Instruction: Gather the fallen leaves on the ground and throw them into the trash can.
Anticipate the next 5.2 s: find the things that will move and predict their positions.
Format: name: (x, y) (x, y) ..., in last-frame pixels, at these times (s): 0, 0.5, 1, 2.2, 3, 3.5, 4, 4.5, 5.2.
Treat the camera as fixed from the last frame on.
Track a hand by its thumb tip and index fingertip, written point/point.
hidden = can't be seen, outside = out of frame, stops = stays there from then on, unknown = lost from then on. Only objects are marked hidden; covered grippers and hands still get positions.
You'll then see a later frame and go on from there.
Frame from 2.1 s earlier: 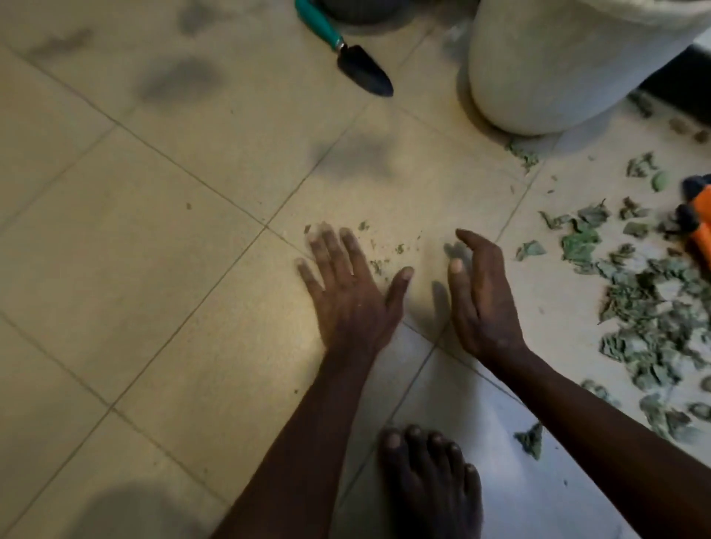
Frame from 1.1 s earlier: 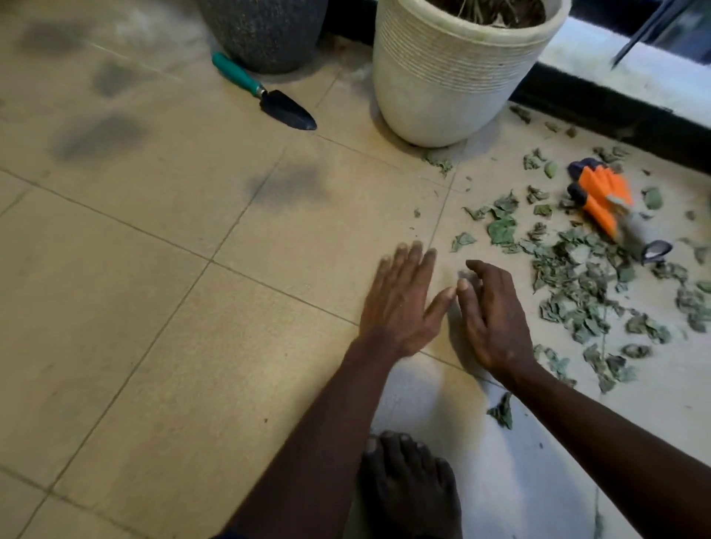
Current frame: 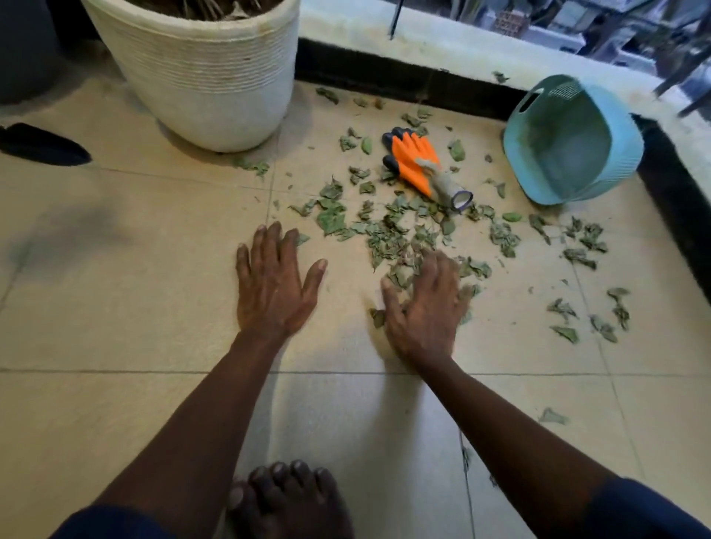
bunch of dry green leaves: (394, 244) (354, 237) (342, 237) (345, 232) (339, 259) (339, 247) (335, 201) (426, 170) hidden
left hand: (318, 260)/(290, 232) (308, 254)/(280, 224) (287, 201)/(261, 159) (335, 218)/(306, 200) (342, 303)/(346, 220) (346, 256)/(336, 235) (329, 202)/(321, 199) (444, 111)/(430, 142) unknown
right hand: (389, 280)/(432, 253) (346, 261)/(372, 232) (352, 245)/(370, 214) (355, 228)/(366, 208) (328, 275)/(356, 216) (343, 245)/(358, 244) (408, 196)/(389, 236) (486, 176)/(469, 171) unknown

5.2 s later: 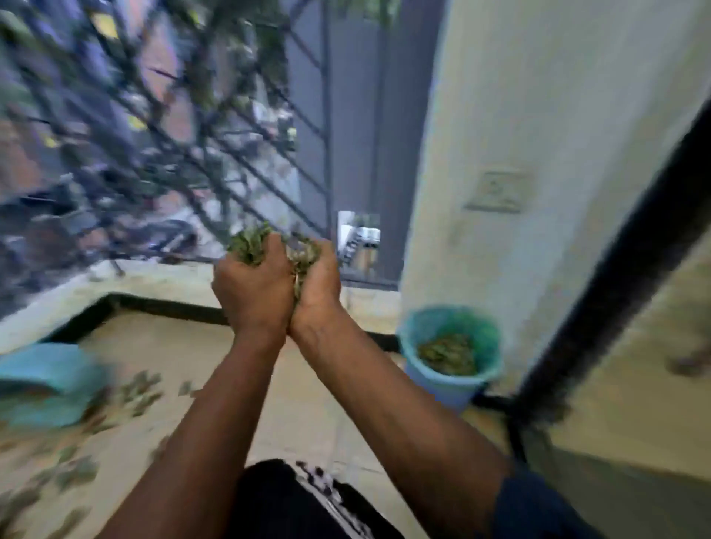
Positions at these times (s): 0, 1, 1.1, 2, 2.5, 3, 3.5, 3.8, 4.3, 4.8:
bunch of dry green leaves: (276, 250) (449, 349) (450, 351) (450, 351) (450, 351) hidden hidden hidden hidden hidden
left hand: (267, 230)/(273, 248) (444, 306)/(441, 329) (449, 320)/(439, 331) (327, 289)/(317, 276) (284, 440)/(278, 427) outside/(249, 520) outside/(222, 510) outside/(199, 532) (178, 484)/(158, 452) (209, 453)/(191, 428)
right hand: (301, 239)/(280, 242) (466, 320)/(460, 328) (470, 310)/(461, 319) (363, 283)/(361, 291) (349, 416)/(374, 393) (213, 478)/(214, 446) (234, 477)/(243, 441) (165, 486)/(169, 449) (212, 444)/(218, 417) (211, 393)/(213, 383)

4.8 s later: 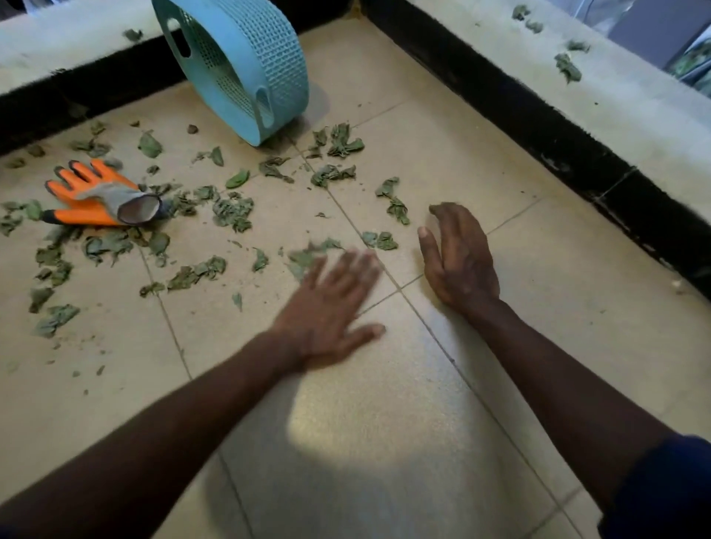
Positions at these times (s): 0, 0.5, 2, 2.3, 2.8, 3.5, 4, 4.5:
teal plastic basket: (233, 64) (233, 64) (277, 1) (346, 7) (354, 4) stops
bunch of dry green leaves: (300, 222) (300, 222) (281, 179) (283, 196) (236, 188) (260, 190) (263, 193) (242, 221)
left hand: (382, 323)/(374, 261) (374, 291)/(368, 240) (291, 5)/outside (357, 13)/outside (312, 145)/(297, 116) (249, 164)/(210, 112) (257, 179)/(243, 144) (251, 157)/(237, 125)
right hand: (427, 228)/(434, 210) (424, 229)/(443, 210) (289, 164)/(297, 128) (312, 159)/(318, 129) (387, 165)/(426, 138) (268, 155)/(287, 130) (268, 163)/(276, 139) (250, 207)/(252, 165)

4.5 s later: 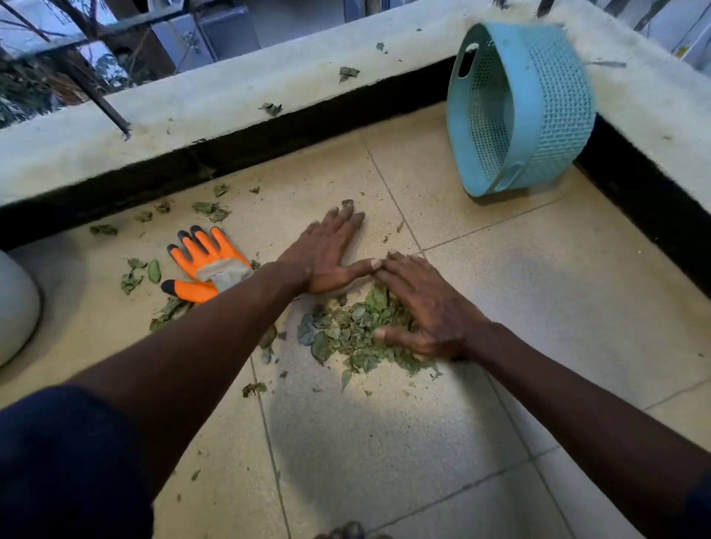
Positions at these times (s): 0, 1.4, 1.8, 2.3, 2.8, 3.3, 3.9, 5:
bunch of dry green leaves: (355, 328) (417, 271) (514, 295) hidden hidden hidden hidden hidden
left hand: (376, 259)/(361, 212) (366, 271)/(348, 294) (463, 215)/(471, 254) unknown
right hand: (373, 326)/(374, 266) (420, 251)/(420, 282) (589, 252)/(565, 283) unknown

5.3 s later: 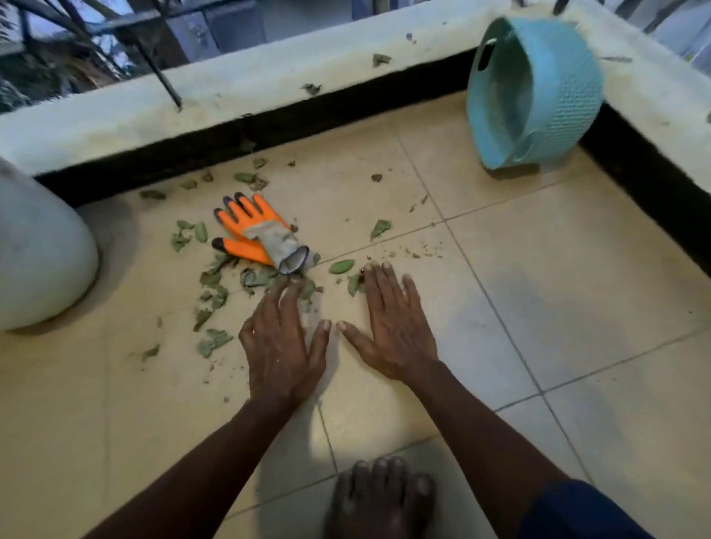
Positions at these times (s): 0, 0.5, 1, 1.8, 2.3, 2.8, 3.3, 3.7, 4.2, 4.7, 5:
orange and grey gardening glove: (261, 236) (255, 227) (285, 187) (348, 126) (375, 189) stops
bunch of dry green leaves: (228, 291) (228, 291) (228, 291) (228, 291) (228, 291) (228, 291) (228, 291) (228, 291) (228, 291) (287, 268) (282, 289)
left hand: (322, 320)/(294, 286) (281, 244)/(279, 243) (283, 195)/(275, 163) (368, 172)/(366, 129) (334, 236)/(335, 225) (289, 419)/(274, 368) (279, 358)/(268, 300) (140, 350)/(82, 355) (229, 305)/(191, 282) (247, 249)/(205, 233) (272, 269)/(256, 241)
right hand: (344, 319)/(372, 267) (365, 291)/(388, 248) (359, 225)/(383, 177) (381, 232)/(402, 201) (369, 298)/(383, 262) (273, 341)/(295, 288) (294, 316)/(321, 278) (291, 281)/(334, 242) (282, 287)/(318, 244) (279, 246)/(300, 210) (269, 277)/(266, 242)

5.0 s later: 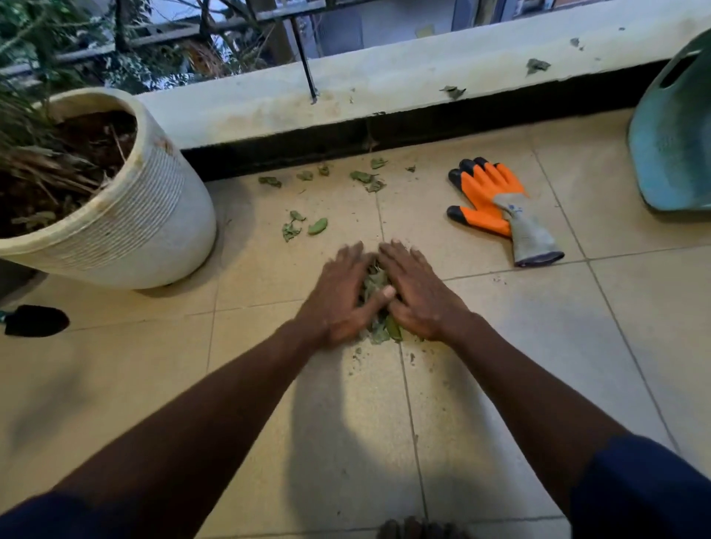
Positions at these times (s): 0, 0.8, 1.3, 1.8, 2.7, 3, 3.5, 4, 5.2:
bunch of dry green leaves: (378, 298) (371, 324) (368, 318) (474, 333) (498, 345) (516, 321) hidden hidden hidden
left hand: (389, 282)/(369, 246) (396, 358)/(362, 282) (395, 348)/(356, 284) (448, 332)/(415, 271) (418, 269)/(414, 293) (497, 253)/(489, 259) unknown
right hand: (379, 288)/(378, 249) (380, 327)/(379, 304) (381, 309)/(395, 308) (484, 298)/(483, 323) (499, 314)/(499, 335) (528, 284)/(533, 326) unknown

